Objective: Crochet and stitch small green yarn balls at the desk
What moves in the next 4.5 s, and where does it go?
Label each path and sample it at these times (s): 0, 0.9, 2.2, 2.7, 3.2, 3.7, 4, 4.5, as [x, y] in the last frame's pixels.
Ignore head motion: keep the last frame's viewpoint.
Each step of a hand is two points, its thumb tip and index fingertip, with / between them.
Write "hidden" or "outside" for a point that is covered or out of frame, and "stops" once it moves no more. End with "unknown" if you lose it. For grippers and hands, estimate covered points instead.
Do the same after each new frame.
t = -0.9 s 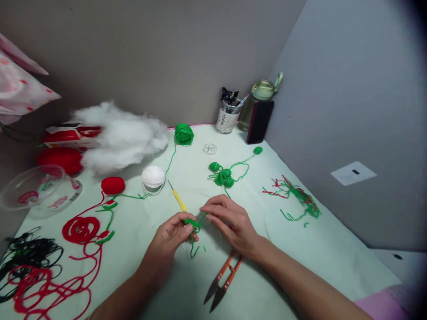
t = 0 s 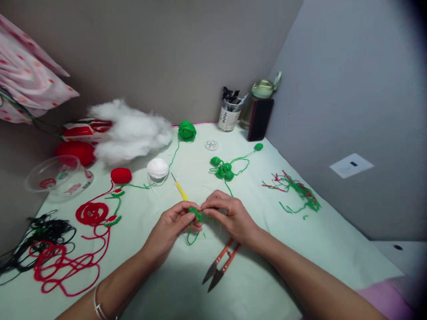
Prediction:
small crocheted watermelon slice: [195, 214] [195, 217] [198, 224] [200, 215] [199, 217] stops
sewing needle with thread loop: hidden hidden [240, 180] [208, 209] [206, 212] stops
left hand: [198, 212]/[200, 211] [198, 212]/[195, 213] [203, 219]/[196, 220] [200, 215]/[200, 212] stops
right hand: [203, 212]/[198, 214] [204, 215]/[196, 209] [244, 174]/[242, 179] [215, 206]/[209, 207] [215, 208]/[209, 211] [217, 207]/[209, 213] [218, 207]/[210, 213] [209, 211]/[204, 212]

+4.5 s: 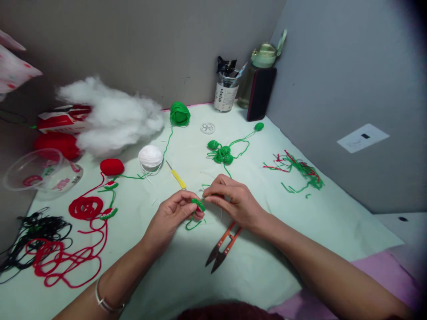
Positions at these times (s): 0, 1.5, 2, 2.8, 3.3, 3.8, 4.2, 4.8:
left hand: [199, 203]/[198, 202] [199, 204]/[195, 199] [198, 203]/[197, 203] [198, 201]/[197, 200] [199, 203]/[198, 201] [199, 203]/[199, 204] [198, 203]/[197, 205] [201, 211]/[197, 214]
right hand: [207, 197]/[202, 198] [202, 208]/[204, 202] [203, 211]/[202, 212] [213, 195]/[204, 197] [214, 193]/[205, 195] [205, 198]/[200, 202] [205, 202]/[197, 198] [205, 220]/[196, 220]

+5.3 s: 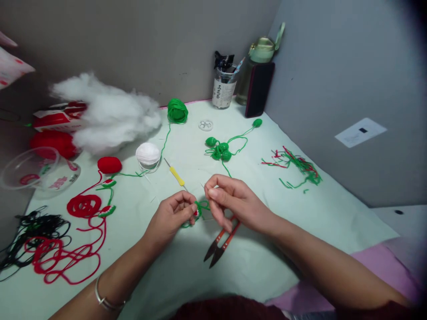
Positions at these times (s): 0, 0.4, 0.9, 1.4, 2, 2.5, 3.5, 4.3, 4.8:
small crocheted watermelon slice: [196, 212] [196, 203] [197, 203] [196, 204] [198, 205] [200, 216] [197, 210] [194, 207] [193, 208]
sewing needle with thread loop: [204, 188] [204, 192] [203, 197] [203, 198] [201, 197] [209, 187] [229, 163] [204, 197] [202, 201]
short green yarn strand: hidden [211, 182] hidden hidden hidden hidden [217, 184] [206, 186] [203, 188]
right hand: [209, 186]/[212, 198] [228, 171]/[223, 173] [213, 190]/[206, 196] [211, 193]/[205, 198] [206, 194]/[201, 195] [201, 207]/[196, 207] [234, 162]/[231, 164] [214, 196]/[208, 200] [208, 198]/[204, 202]

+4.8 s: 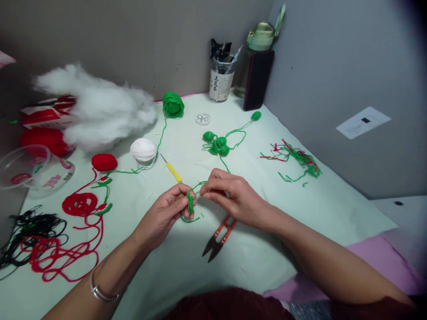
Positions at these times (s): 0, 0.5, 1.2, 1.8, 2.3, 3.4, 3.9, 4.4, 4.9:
small crocheted watermelon slice: [190, 204] [192, 205] [194, 211] [195, 215] [192, 215] [191, 206] [190, 207] [186, 197] [182, 193]
short green yarn strand: [200, 184] hidden hidden hidden hidden [220, 200] [198, 198] [199, 187] [196, 183]
left hand: [191, 196]/[193, 199] [193, 197]/[195, 200] [198, 201]/[196, 204] [199, 203]/[198, 208] [199, 205]/[197, 209] [194, 197]/[191, 203] [194, 195]/[197, 203] [194, 197]/[189, 196] [190, 191]/[187, 190]
right hand: [205, 193]/[201, 198] [199, 195]/[199, 198] [197, 202]/[195, 203] [194, 202]/[194, 207] [202, 203]/[195, 211] [231, 167]/[231, 180] [195, 204]/[191, 203] [207, 181]/[200, 180] [207, 186]/[200, 187]

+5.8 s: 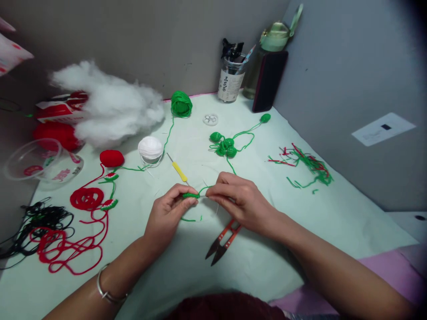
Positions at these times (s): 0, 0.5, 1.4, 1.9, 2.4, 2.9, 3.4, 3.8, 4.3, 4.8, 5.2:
small crocheted watermelon slice: [191, 196] [191, 196] [190, 194] [191, 196] [194, 198] [198, 205] [196, 212] [200, 209] [202, 213] [202, 213] [199, 206]
sewing needle with thread loop: [204, 196] [201, 196] hidden hidden hidden hidden hidden hidden [209, 184] [218, 173] hidden
short green yarn strand: [205, 188] [202, 189] [203, 200] [204, 207] [205, 208] [210, 220] [214, 220] [218, 219] [211, 202] [218, 196] [215, 184]
left hand: [197, 198]/[196, 196] [198, 195]/[195, 194] [195, 195]/[193, 193] [198, 197]/[196, 194] [202, 199]/[191, 192] [206, 203]/[201, 203] [213, 218]/[206, 210] [211, 213]/[204, 209] [216, 219]/[206, 215] [214, 218]/[206, 214] [207, 208]/[200, 202]
right hand: [212, 195]/[206, 200] [208, 196]/[199, 199] [209, 196]/[197, 199] [201, 198]/[202, 200] [203, 197]/[197, 191] [203, 209]/[208, 214] [206, 207]/[212, 212] [200, 199]/[205, 205] [207, 177]/[214, 185] [221, 161]/[224, 168] [227, 158]/[224, 156]

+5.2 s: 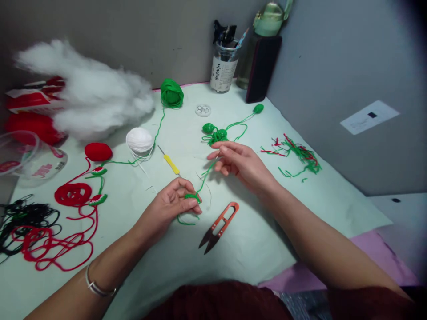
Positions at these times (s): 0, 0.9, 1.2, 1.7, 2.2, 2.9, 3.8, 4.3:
small crocheted watermelon slice: [192, 198] [185, 187] [185, 188] [190, 194] [187, 189] [179, 207] stops
orange thread snips: [220, 227] [215, 186] [206, 189] [202, 193] [224, 204] stops
short green yarn strand: [207, 175] [204, 176] [203, 176] [203, 176] [201, 179] [191, 168] hidden hidden
left hand: [199, 199]/[193, 193] [189, 189]/[191, 176] [190, 190]/[192, 175] [195, 196]/[198, 181] [188, 189]/[191, 176] [167, 172]/[168, 172] [343, 117]/[385, 66] [184, 218]/[182, 209]
right hand: [218, 148]/[216, 147] [211, 180]/[213, 196] [201, 189]/[204, 201] [197, 193]/[206, 205] [210, 173]/[203, 176] [216, 166]/[212, 169] [218, 167]/[209, 166] [213, 175]/[213, 178]

